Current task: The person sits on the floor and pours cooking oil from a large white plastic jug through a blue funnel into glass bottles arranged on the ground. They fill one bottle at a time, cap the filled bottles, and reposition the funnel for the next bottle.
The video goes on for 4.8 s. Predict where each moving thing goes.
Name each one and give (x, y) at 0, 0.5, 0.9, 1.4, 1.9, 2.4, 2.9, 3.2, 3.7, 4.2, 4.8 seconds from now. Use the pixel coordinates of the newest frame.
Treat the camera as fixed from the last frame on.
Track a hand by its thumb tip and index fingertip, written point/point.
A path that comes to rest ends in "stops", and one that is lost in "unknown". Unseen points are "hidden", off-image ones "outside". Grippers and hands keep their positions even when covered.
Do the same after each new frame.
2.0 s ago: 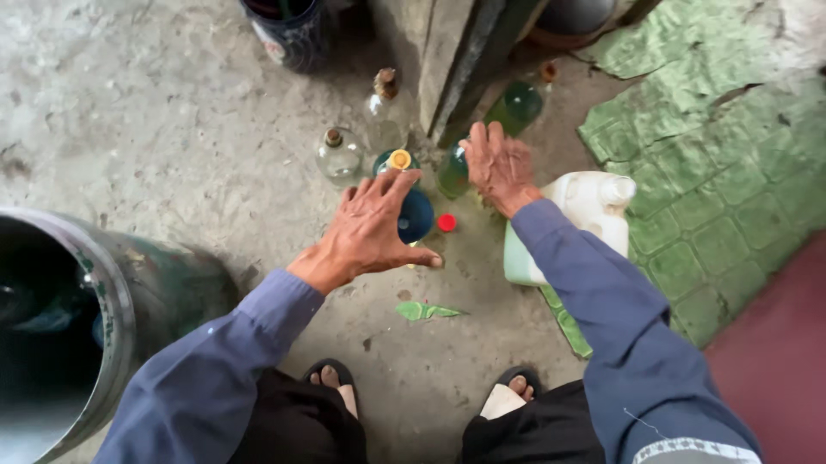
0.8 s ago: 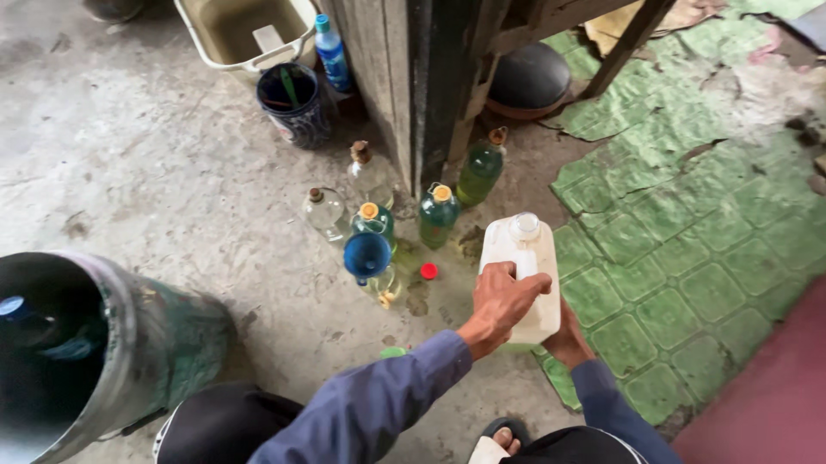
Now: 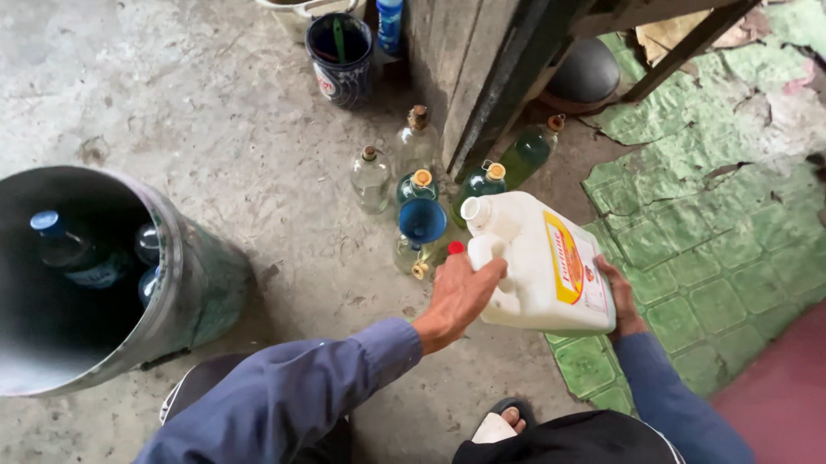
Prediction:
white plastic jug: (539, 264) (543, 267) (545, 265) (549, 266) (553, 266) (557, 266) (561, 265) (562, 265) stops
left hand: (500, 266)/(496, 271) (484, 271)/(482, 270) (484, 269)/(476, 270) (484, 269)/(478, 272) (485, 273)/(478, 276) (485, 272)/(481, 279) (487, 272)/(483, 281) stops
right hand: (599, 251)/(575, 249) (612, 248)/(586, 246) (617, 246)/(587, 242) (624, 246)/(598, 243) (629, 247)/(602, 243) (637, 244)/(611, 242) (644, 242)/(617, 240) (645, 242)/(623, 241) stops

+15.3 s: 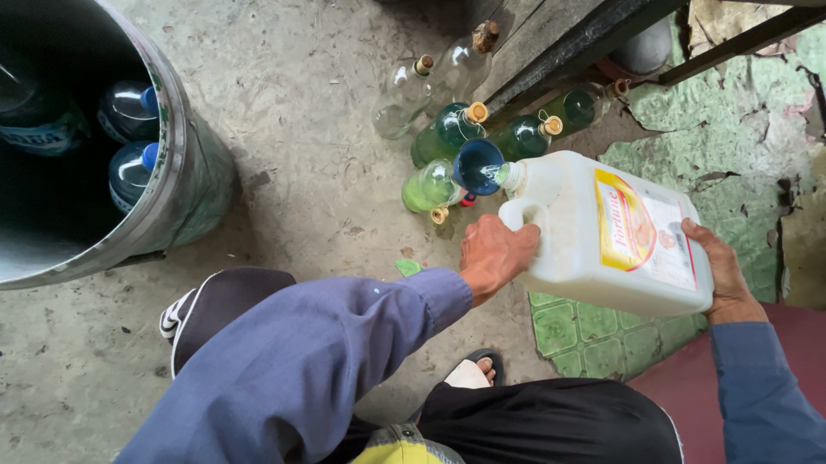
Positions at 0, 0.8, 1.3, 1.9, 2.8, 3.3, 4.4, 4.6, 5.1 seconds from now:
white plastic jug: (605, 233) (605, 234) (606, 234) (606, 233) (606, 234) (607, 234) (606, 234) (606, 234) (587, 237)
right hand: (689, 222)/(659, 216) (689, 223)/(660, 215) (690, 225)/(661, 216) (688, 225)/(659, 217) (689, 225)/(660, 217) (689, 225)/(661, 216) (687, 225)/(659, 215) (688, 224)/(660, 215) (659, 234)/(631, 223)

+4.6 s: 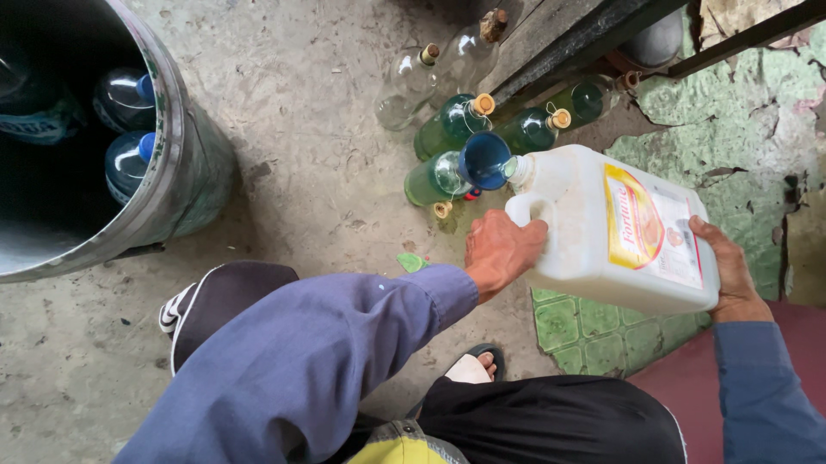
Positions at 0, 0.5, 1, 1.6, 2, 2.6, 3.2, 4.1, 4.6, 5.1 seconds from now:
white plastic jug: (612, 229) (593, 233) (598, 220) (598, 208) (618, 210) stops
blue funnel: (487, 160) (487, 160) (487, 160) (487, 160) (487, 160) (487, 166) (488, 140) (474, 79) (476, 75) (457, 37)
tan cork on a string: (443, 209) (443, 209) (443, 209) (443, 209) (443, 209) (465, 201) (492, 186) (464, 163) hidden hidden
left hand: (539, 227)/(523, 232) (533, 228)/(520, 233) (644, 239)/(602, 227) (621, 244)/(586, 232) (555, 165)/(536, 150) (465, 202)/(506, 140) (481, 170)/(497, 117) (477, 114)/(475, 49) (481, 106)/(474, 41) (469, 72)/outside
right hand: (695, 220)/(666, 210) (665, 230)/(636, 218) (604, 241)/(569, 225) (695, 232)/(703, 214) (509, 243)/(511, 224) (433, 209)/(449, 186) (482, 182)/(479, 171) (445, 174)/(457, 149) (436, 173)/(453, 165) (433, 172)/(447, 158)

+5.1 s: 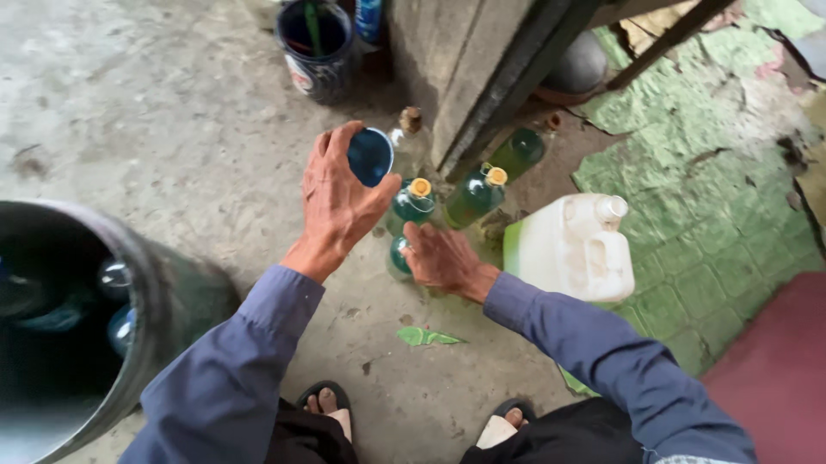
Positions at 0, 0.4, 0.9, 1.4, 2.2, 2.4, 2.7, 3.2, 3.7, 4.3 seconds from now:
blue funnel: (368, 156) (325, 139) (327, 139) (329, 145) (345, 122) (387, 143) (412, 173) (426, 191) (440, 247) (433, 300)
clear glass bottle with string: (404, 258) (359, 246) stops
clear glass bottle with large brown stopper: (407, 142) (407, 142) (407, 142) (399, 148) (504, 125) (502, 213) (451, 270) (444, 261) stops
left hand: (390, 176)/(357, 124) (361, 156)/(320, 109) (361, 159)/(324, 112) (366, 168)/(329, 122) (383, 135)/(333, 80) (416, 156)/(374, 98) (437, 187)/(401, 127) (446, 209)/(418, 151) (455, 267)/(443, 217) (420, 318)/(449, 275)
right hand: (402, 253)/(411, 237) (358, 240)/(361, 215) (366, 223)/(379, 206) (392, 133)/(407, 113) (561, 97)/(578, 81) (550, 188)/(557, 177) (459, 272)/(458, 258) (452, 264)/(465, 251) stops

